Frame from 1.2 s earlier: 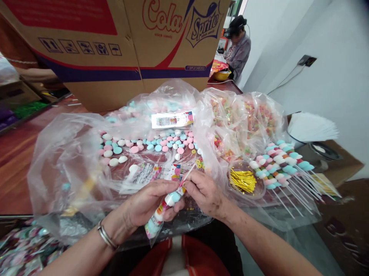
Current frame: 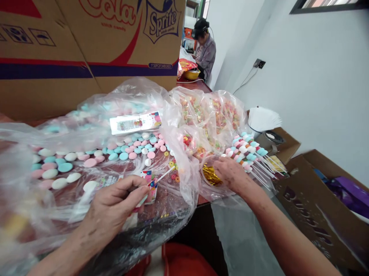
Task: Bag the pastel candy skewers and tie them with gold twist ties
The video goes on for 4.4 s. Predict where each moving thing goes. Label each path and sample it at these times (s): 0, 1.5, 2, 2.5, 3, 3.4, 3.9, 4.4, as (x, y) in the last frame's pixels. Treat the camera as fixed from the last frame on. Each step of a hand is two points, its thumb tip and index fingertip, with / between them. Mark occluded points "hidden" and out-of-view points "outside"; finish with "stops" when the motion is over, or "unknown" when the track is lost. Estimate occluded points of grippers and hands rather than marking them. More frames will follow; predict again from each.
bagged pastel candy skewer: (138, 205) (142, 216) (145, 214) (149, 214) (159, 218) (159, 218) (156, 217) (154, 213)
gold twist tie: hidden hidden (210, 160) (208, 161) hidden hidden hidden (170, 183)
left hand: (154, 186)/(149, 195) (159, 193)/(154, 202) (161, 190)/(157, 199) (165, 191)/(160, 198) (174, 195)/(170, 203) (173, 196)/(169, 203) (171, 194)/(167, 203) (166, 185)/(163, 184)
right hand: (216, 168)/(215, 171) (218, 164)/(214, 166) (219, 168)/(211, 168) (224, 166)/(216, 158) (222, 168)/(214, 169) (217, 167)/(218, 172) (219, 160)/(217, 165) (173, 185)/(170, 194)

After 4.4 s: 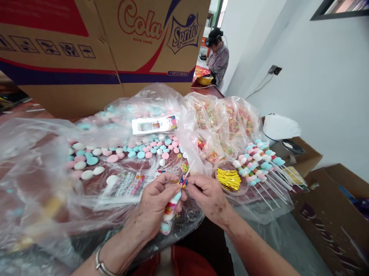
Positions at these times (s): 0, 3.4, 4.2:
right hand: (188, 185)/(185, 194) (151, 159)/(149, 162) (169, 169)/(175, 180)

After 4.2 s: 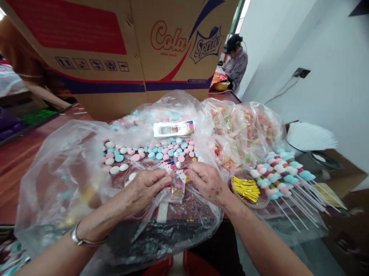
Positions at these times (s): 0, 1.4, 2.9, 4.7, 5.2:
clear printed candy bag: (176, 182) (183, 189) (175, 192) (179, 198) (178, 200)
pastel candy skewer: hidden (294, 166) (218, 191) (209, 194) (203, 197)
left hand: (172, 179)/(162, 191) (178, 189)/(179, 193) (180, 188)/(166, 200) (179, 193)/(175, 199) (179, 196)/(176, 203)
right hand: (188, 171)/(194, 182) (309, 188)/(302, 188) (261, 197)/(249, 194) (244, 193)/(235, 193) (237, 195)/(230, 196)

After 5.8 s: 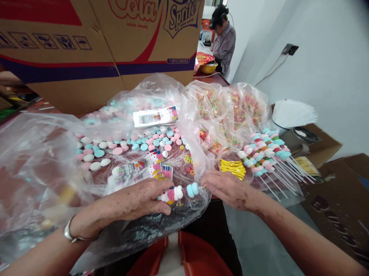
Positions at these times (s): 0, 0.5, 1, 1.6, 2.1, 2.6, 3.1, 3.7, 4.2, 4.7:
clear printed candy bag: (159, 199) (160, 201) (162, 201) (163, 207) (161, 206) (147, 223) (152, 224) (155, 220) (159, 204) (148, 217)
pastel candy skewer: (176, 193) (174, 198) (171, 197) (168, 205) (166, 203) (147, 224) (149, 227) (151, 224) (158, 205) (147, 219)
left hand: (172, 210)/(173, 199) (175, 214)/(175, 202) (181, 216)/(175, 202) (178, 234)/(178, 210) (177, 227)/(175, 210) (182, 226)/(183, 208) (187, 187)/(183, 193) (180, 188)/(174, 205) (171, 169)/(169, 179) (171, 189)/(170, 195)
right hand: (207, 187)/(205, 192) (201, 196)/(202, 201) (193, 191)/(195, 197) (187, 200)/(190, 204) (186, 193)/(192, 199) (173, 204)/(178, 207) (181, 189)/(184, 196) (181, 185)/(182, 189) (166, 185)/(172, 179) (167, 194)/(163, 184)

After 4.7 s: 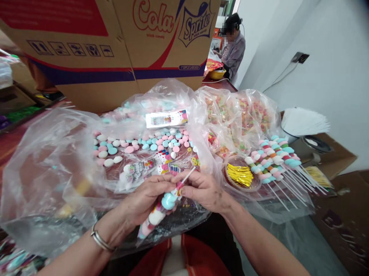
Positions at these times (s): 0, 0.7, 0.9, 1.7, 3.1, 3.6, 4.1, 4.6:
clear printed candy bag: (159, 212) (160, 211) (154, 224) (174, 195) (171, 200) (183, 202) (178, 200) (157, 220)
pastel candy skewer: (158, 214) (159, 212) (154, 224) (174, 196) (171, 201) (183, 203) (178, 202) (157, 220)
gold twist tie: hidden hidden hidden hidden (233, 162) (201, 173) (190, 177) hidden
left hand: (180, 188)/(179, 193) (184, 189)/(176, 207) (186, 203)/(182, 218) (189, 184)/(181, 193) (187, 182)/(180, 191) (198, 179)/(192, 185) (191, 175)/(187, 182) (182, 215)/(188, 216)
right hand: (178, 192)/(174, 182) (189, 190)/(181, 182) (188, 205)/(181, 200) (235, 172)/(236, 177) (241, 164)/(236, 165) (210, 170)/(205, 174) (195, 178)/(193, 188) (187, 213)/(186, 212)

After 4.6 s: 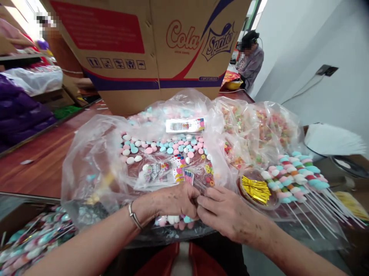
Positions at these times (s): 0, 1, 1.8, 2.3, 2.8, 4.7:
clear printed candy bag: (173, 219) (172, 161) hidden hidden hidden hidden
pastel candy skewer: (173, 220) (172, 161) hidden hidden hidden hidden
clear printed candy bag: hidden hidden (179, 177) (179, 180) (182, 181) (189, 183)
left hand: (196, 219)/(202, 221) (152, 145)/(173, 165) unknown
right hand: (202, 218)/(200, 217) (195, 182)/(190, 191) (180, 162)/(177, 162) (177, 163)/(178, 168) (194, 172)/(193, 178) (318, 192)/(313, 195)

